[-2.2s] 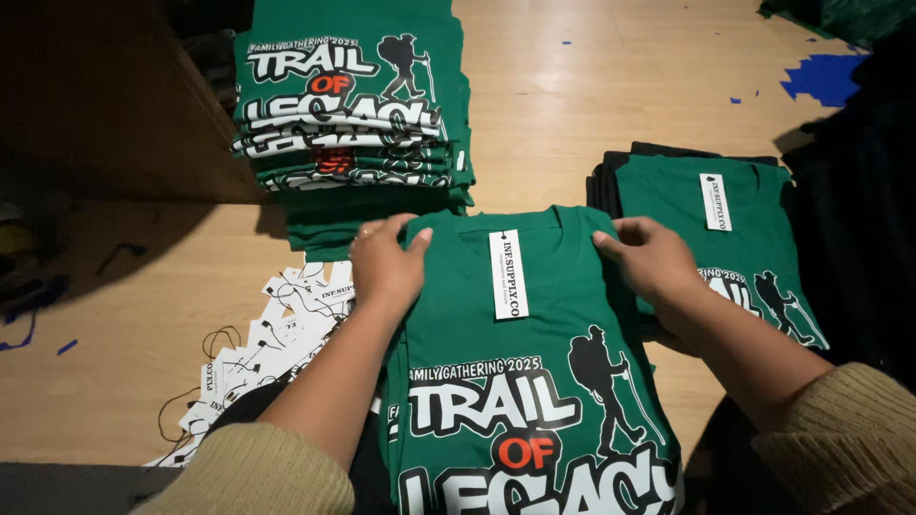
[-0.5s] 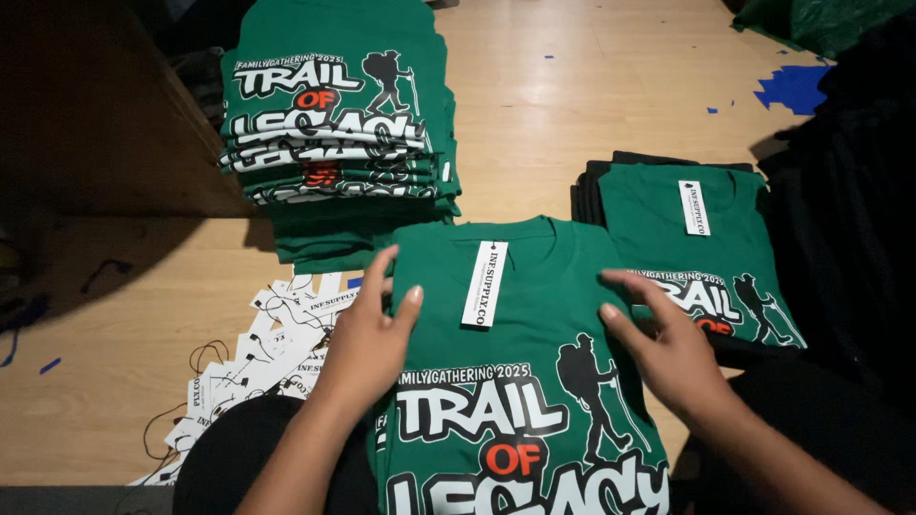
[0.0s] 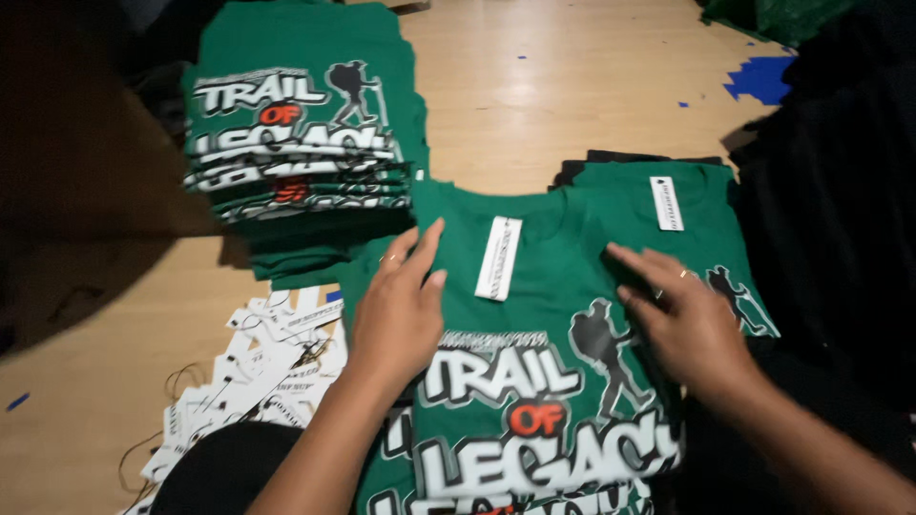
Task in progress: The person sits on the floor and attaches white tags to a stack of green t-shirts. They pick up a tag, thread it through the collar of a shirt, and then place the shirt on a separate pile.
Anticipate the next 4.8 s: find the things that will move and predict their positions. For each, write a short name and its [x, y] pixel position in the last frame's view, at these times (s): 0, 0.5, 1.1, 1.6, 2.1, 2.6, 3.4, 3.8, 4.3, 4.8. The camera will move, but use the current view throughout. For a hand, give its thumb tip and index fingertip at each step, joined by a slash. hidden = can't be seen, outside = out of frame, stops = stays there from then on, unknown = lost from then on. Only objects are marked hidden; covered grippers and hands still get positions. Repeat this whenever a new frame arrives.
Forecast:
green printed t-shirt with white tag: [541, 340] [685, 234] stops
white hang tag with black string: hidden hidden hidden hidden [297, 322] [311, 314] [300, 299] [279, 308] [301, 362] [403, 317]
left hand: [435, 276]/[439, 224] [600, 190]/[610, 147] [614, 202]/[606, 175] [522, 299]/[511, 258] [391, 326]/[367, 279] [321, 341]/[325, 339] [282, 327]/[291, 324] [283, 306]/[283, 297] [388, 315]/[394, 302] [468, 299]/[473, 282]
right hand: [623, 297]/[613, 244] [773, 218]/[758, 168] [715, 236]/[717, 216] [527, 296]/[523, 255] [466, 365]/[462, 308] [465, 363]/[459, 310] [464, 361]/[458, 309] [467, 362]/[459, 311] [468, 363]/[464, 312] [472, 300]/[480, 279]

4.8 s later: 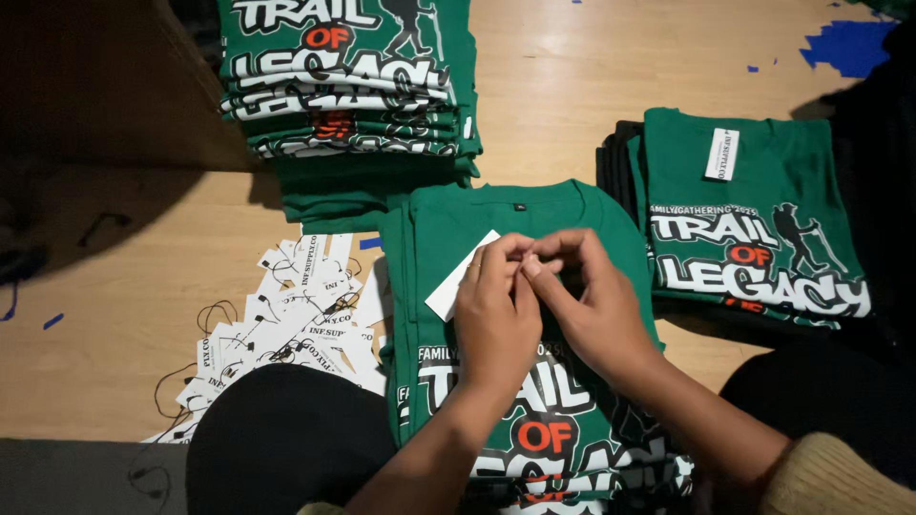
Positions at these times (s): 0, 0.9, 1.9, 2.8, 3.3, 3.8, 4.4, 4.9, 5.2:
white hang tag with black string: [461, 278] [459, 265] [364, 307] [389, 290] stops
left hand: [523, 265]/[531, 246] [557, 310]/[524, 227] [480, 240]/[433, 219] [525, 212]/[519, 212] [503, 215]/[496, 216] [503, 214]/[499, 212] stops
right hand: [527, 267]/[536, 245] [537, 268]/[522, 286] [547, 252]/[545, 289] [543, 218]/[549, 217] [524, 204]/[530, 206] [528, 208]/[533, 204] [530, 204]/[531, 199] [528, 205]/[531, 208] [530, 210]/[530, 212]

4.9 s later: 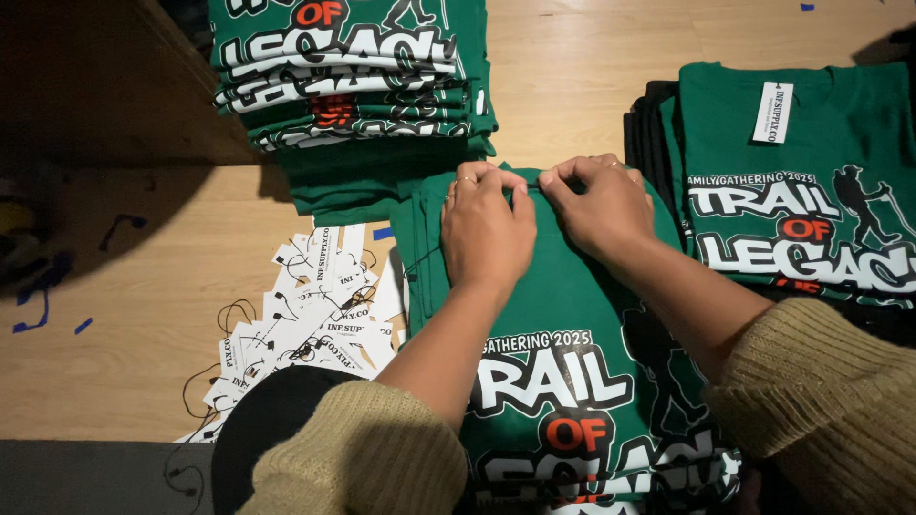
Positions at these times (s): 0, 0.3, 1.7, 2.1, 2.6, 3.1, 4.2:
left hand: [520, 192]/[516, 191] [524, 192]/[522, 189] [522, 191]/[521, 189] [527, 191]/[527, 188] [538, 187]/[542, 182] [533, 186]/[527, 187] [531, 191]/[529, 190]

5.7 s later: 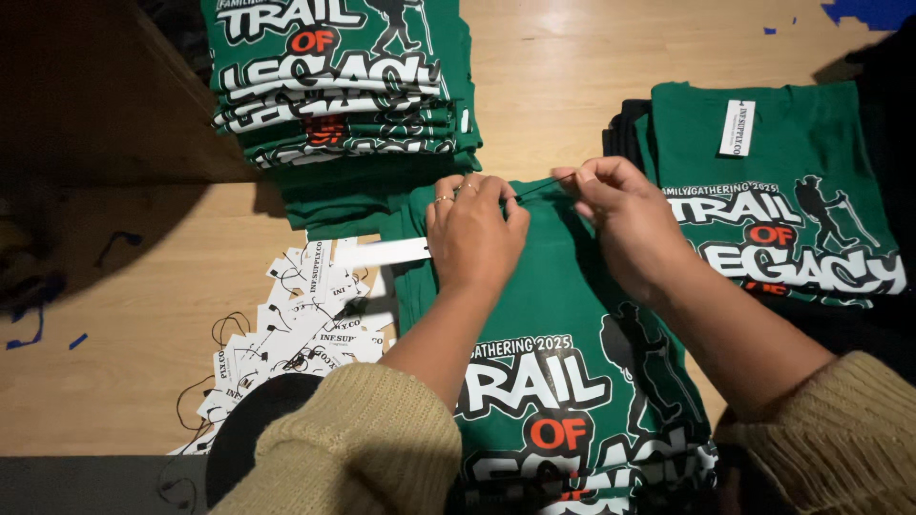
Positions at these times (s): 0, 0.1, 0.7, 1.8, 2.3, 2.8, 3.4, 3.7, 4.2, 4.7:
white hang tag with black string: [384, 253] [382, 228] [468, 214] [529, 246] [520, 242] [512, 232] stops
left hand: [508, 208]/[505, 206] [508, 205]/[504, 201] [472, 222]/[467, 202] [527, 248]/[505, 210] [551, 263]/[528, 221] [528, 251]/[512, 213] stops
right hand: [580, 172]/[578, 172] [585, 169]/[582, 170] [578, 200]/[575, 200] [592, 221]/[589, 222] [587, 280]/[594, 268] [563, 206]/[556, 201] [522, 243]/[567, 243] [519, 239]/[561, 240] [525, 248]/[572, 252] [527, 246]/[535, 223]

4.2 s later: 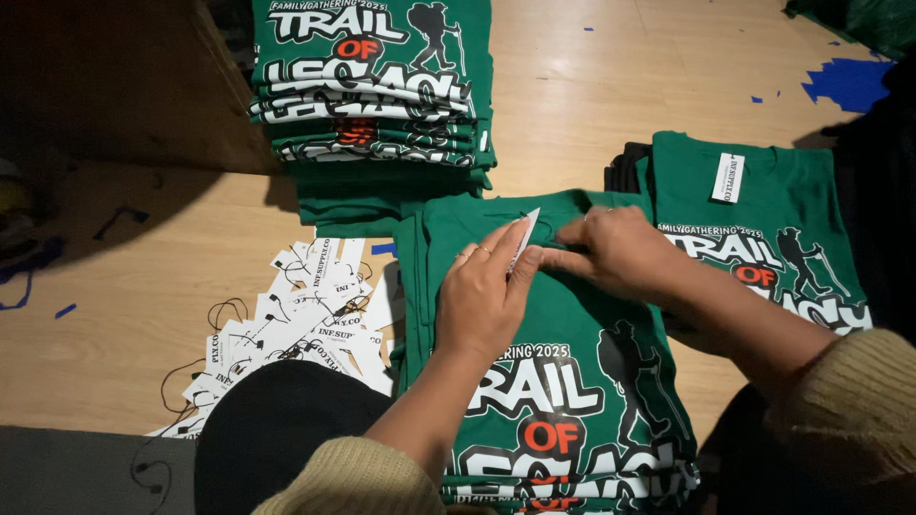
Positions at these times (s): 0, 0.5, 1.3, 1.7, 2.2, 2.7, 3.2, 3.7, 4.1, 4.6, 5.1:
left hand: [536, 255]/[526, 223] [539, 253]/[528, 222] [528, 252]/[537, 226] [544, 267]/[535, 226] [550, 265]/[528, 217] [515, 289]/[462, 245] [466, 312]/[444, 281] [554, 321]/[514, 263] [544, 344]/[537, 295] [438, 312]/[417, 301] [429, 312]/[423, 321]
right hand: [537, 257]/[578, 267] [538, 256]/[546, 237] [525, 269]/[528, 269] [583, 247]/[585, 227] [570, 248]/[572, 205] [577, 290]/[603, 243] [641, 319]/[649, 303] [572, 323]/[582, 264] [569, 362]/[551, 312] [639, 298]/[654, 288] [629, 302]/[641, 276]

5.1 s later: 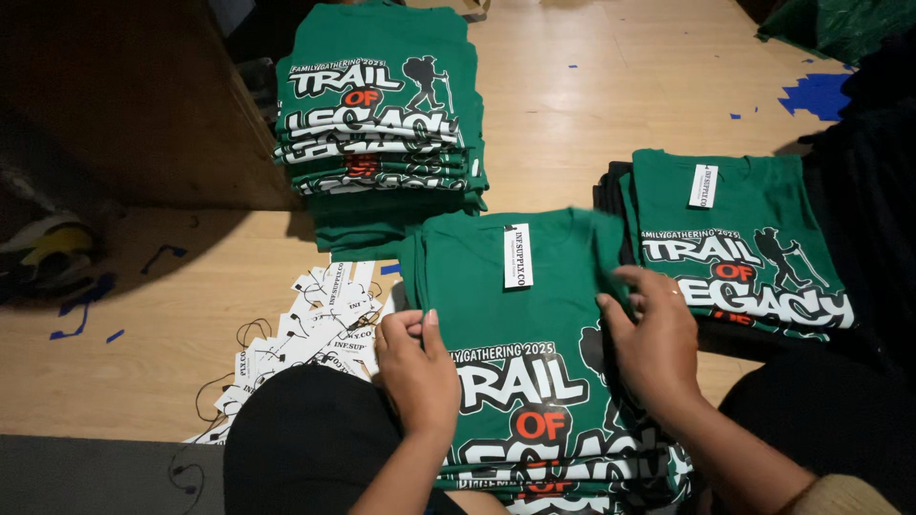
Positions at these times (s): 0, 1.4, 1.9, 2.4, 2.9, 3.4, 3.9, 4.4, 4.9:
green printed t-shirt: [535, 340] [536, 336] [571, 309] [737, 240] [734, 231] [729, 238] stops
white hang tag with black string: [517, 256] [519, 259] [545, 229] [722, 171] [727, 172] [719, 180] stops
left hand: [427, 316]/[422, 325] [427, 218]/[418, 200] [469, 241]/[482, 207] [651, 173]/[659, 147] [708, 239]/[680, 205] [696, 280]/[676, 268] [364, 287]/[370, 279] [376, 298]/[364, 297] [366, 259]/[362, 263]
right hand: [604, 297]/[613, 275] [579, 231]/[586, 236] [626, 234]/[634, 247] [822, 188]/[877, 121] [748, 229]/[760, 202] [717, 239]/[746, 232] [494, 322]/[503, 264] stops

